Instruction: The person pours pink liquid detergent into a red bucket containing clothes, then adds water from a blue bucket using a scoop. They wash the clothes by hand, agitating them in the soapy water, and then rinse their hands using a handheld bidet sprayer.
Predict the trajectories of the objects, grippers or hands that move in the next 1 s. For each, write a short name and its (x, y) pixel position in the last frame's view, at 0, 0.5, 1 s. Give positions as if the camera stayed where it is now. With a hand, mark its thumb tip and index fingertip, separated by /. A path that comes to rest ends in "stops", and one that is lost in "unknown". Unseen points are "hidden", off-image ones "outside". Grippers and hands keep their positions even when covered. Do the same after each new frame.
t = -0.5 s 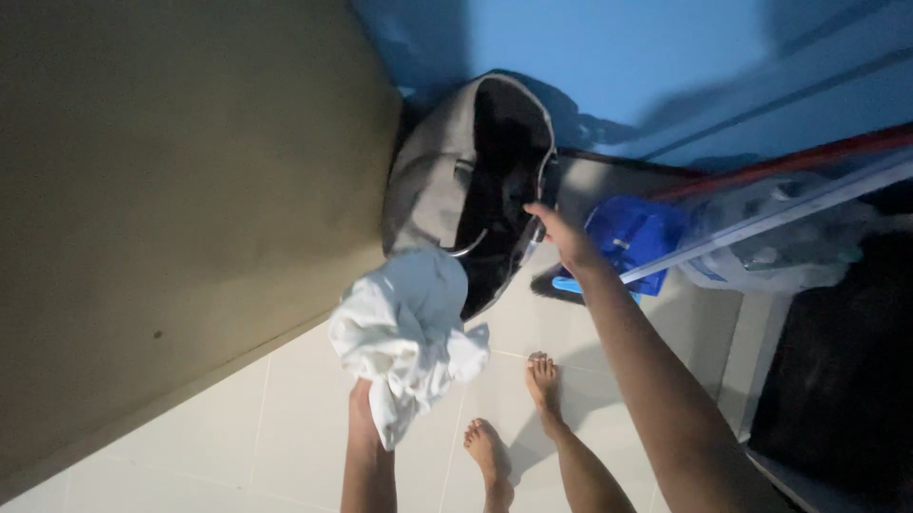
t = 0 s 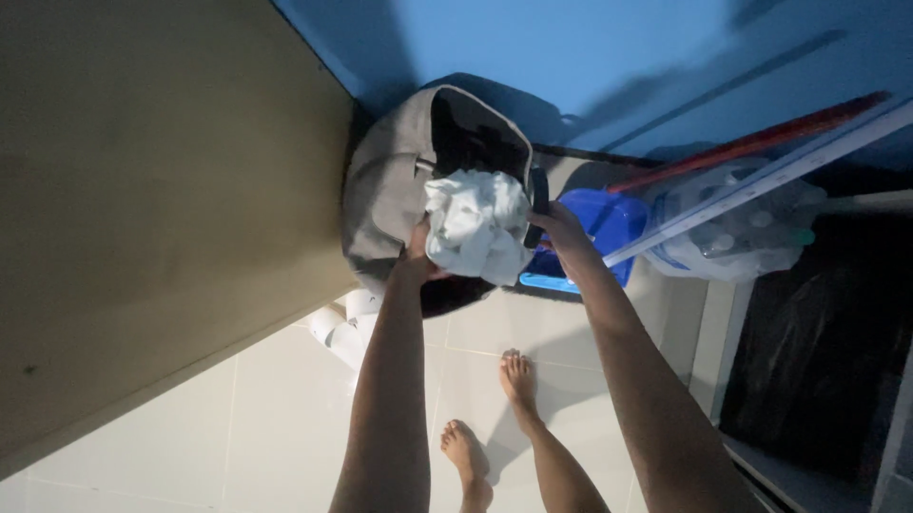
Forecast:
bundle of white clothes: (476, 225) (461, 238) (465, 240)
left hand: (431, 214)/(450, 223) (470, 266)/(473, 259) (435, 185)/(423, 177)
right hand: (529, 213)/(530, 214) (520, 228)/(528, 228) (528, 236)/(530, 235)

